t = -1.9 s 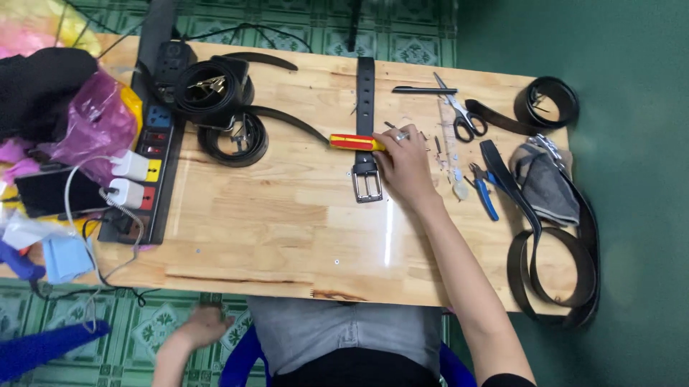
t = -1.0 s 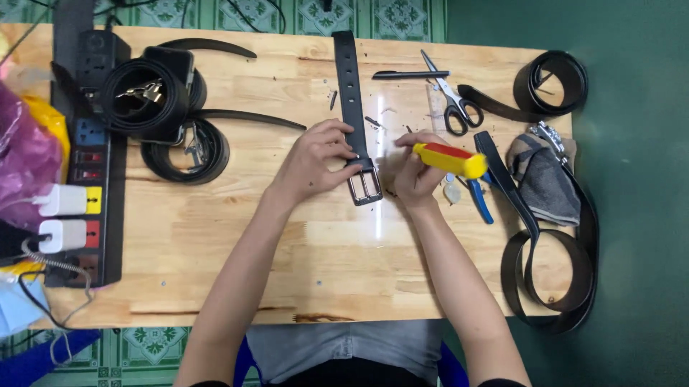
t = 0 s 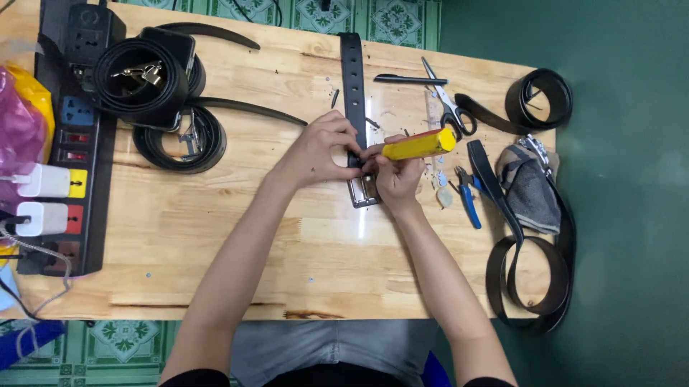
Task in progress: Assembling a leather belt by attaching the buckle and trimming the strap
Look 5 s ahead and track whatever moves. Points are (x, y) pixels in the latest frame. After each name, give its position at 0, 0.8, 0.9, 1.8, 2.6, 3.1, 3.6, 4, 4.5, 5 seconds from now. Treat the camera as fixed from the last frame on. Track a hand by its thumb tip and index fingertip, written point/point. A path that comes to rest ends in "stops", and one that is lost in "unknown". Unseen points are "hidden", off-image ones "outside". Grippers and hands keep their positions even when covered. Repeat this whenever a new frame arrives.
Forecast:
yellow and red screwdriver: (401, 149) (390, 135) (375, 137) (379, 130) (381, 130) (375, 131) (360, 136) (378, 130) (383, 119) (379, 130)
left hand: (363, 173)/(358, 158) (363, 170)/(357, 153) (364, 168)/(358, 150) (363, 166)/(356, 156) (364, 166)/(360, 152) (363, 161)/(355, 155) (362, 157)/(349, 159) (361, 155)/(360, 151) (364, 152)/(357, 154) (368, 154)/(363, 151)
right hand: (382, 157)/(389, 142) (387, 147)/(368, 126) (382, 147)/(358, 127) (363, 142)/(360, 156) (359, 146)/(363, 146) (365, 143)/(362, 159) (355, 147)/(360, 144) (361, 145)/(366, 144) (361, 142)/(355, 140) (370, 146)/(372, 139)

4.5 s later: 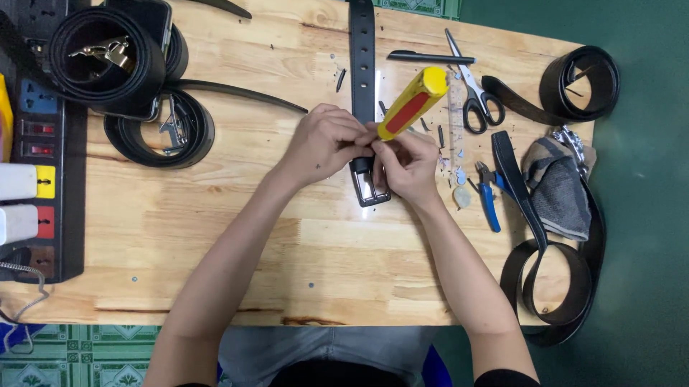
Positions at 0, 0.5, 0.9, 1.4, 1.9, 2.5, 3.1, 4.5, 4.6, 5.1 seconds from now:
yellow and red screwdriver: (398, 118) (391, 126) (393, 128) (389, 131) (402, 130) (423, 121) (463, 103) (464, 132) (466, 126) (470, 148)
black leather belt with pin buckle: (363, 100) (364, 101) (365, 103) (366, 100) (365, 102) (372, 105) (376, 104) (368, 87) stops
left hand: (372, 149)/(364, 151) (377, 153)/(371, 149) (372, 149)/(369, 154) (378, 156)/(371, 148) (367, 147)/(363, 157) (391, 174)/(364, 136) (386, 170)/(353, 128) (368, 132)/(360, 103) (371, 139)/(359, 114) (370, 135)/(357, 125)
right hand: (370, 141)/(362, 139) (380, 142)/(382, 135) (367, 144)/(365, 147) (371, 146)/(377, 148) (373, 142)/(376, 154) (405, 138)/(409, 111) (444, 123)/(441, 101) (507, 132)/(495, 114) (502, 135)/(497, 124) (518, 154)/(505, 143)

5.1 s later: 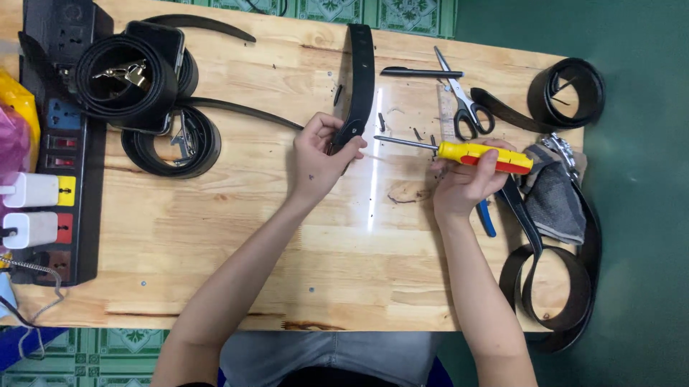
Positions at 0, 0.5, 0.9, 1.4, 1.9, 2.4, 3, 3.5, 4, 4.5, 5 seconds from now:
yellow and red screwdriver: (458, 152) (438, 157) (434, 160) (434, 159) (416, 163) (410, 154) (410, 149) stops
black leather belt with pin buckle: (362, 99) (361, 99) (360, 98) (361, 97) (352, 96) (337, 92) stops
left hand: (363, 143)/(350, 133) (358, 141)/(348, 132) (357, 139)/(349, 133) (355, 139)/(347, 132) (346, 136)/(339, 132) (332, 128)/(326, 127) stops
right hand: (502, 156)/(490, 146) (467, 166)/(469, 153) (463, 172)/(465, 157) (461, 175)/(465, 158) (424, 175)/(445, 164) (464, 164)/(443, 152) (456, 151)/(465, 133) (458, 151)/(472, 123) (448, 155)/(480, 119) (460, 146)/(474, 117) (443, 156)/(477, 117)

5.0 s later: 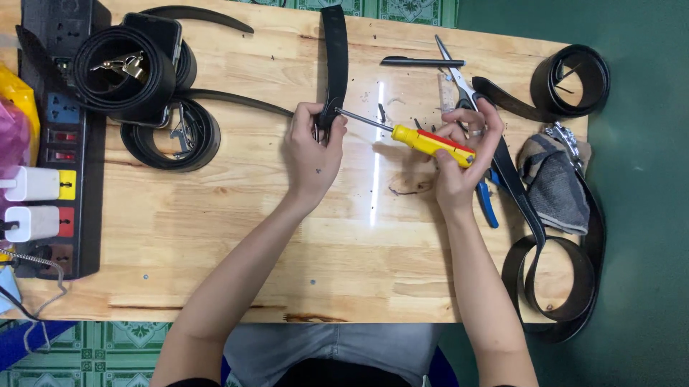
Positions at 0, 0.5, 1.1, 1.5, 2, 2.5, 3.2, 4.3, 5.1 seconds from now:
yellow and red screwdriver: (410, 137) (413, 129) (413, 132) (414, 133) (422, 131) (462, 168) (448, 200) (406, 180) (400, 183)
black leather belt with pin buckle: (337, 77) (337, 79) (337, 79) (338, 78) (342, 78) (376, 106) (371, 100) (397, 112) (398, 113)
left hand: (335, 119)/(325, 115) (336, 119)/(327, 116) (336, 119)/(326, 114) (338, 119)/(325, 114) (342, 121)/(330, 115) (377, 152)/(367, 143) (366, 141)/(357, 137) (387, 163)/(384, 149) (384, 165)/(384, 149)
right hand: (443, 146)/(478, 105) (445, 142)/(472, 105) (450, 134)/(470, 111) (450, 142)/(476, 112) (432, 138)/(465, 111) (406, 152)/(439, 130) (431, 174)/(398, 164) (387, 153)/(392, 151) (385, 155)/(389, 158)

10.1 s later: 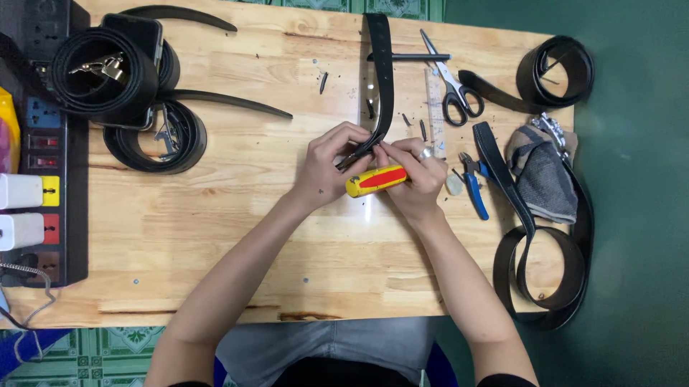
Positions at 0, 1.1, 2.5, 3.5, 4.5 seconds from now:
yellow and red screwdriver: (392, 176) (392, 175) (430, 152) (431, 178) (457, 255)
black leather belt with pin buckle: (386, 104) (386, 104) (383, 98) (342, 102) (375, 219)
left hand: (373, 155)/(371, 140) (374, 155)/(373, 141) (373, 151)/(369, 136) (335, 137)/(329, 126) (366, 322)/(363, 300)
right hand: (378, 145)/(379, 146) (378, 147)/(377, 150) (422, 131)/(422, 133) (416, 181)/(428, 164) (367, 278)/(354, 267)

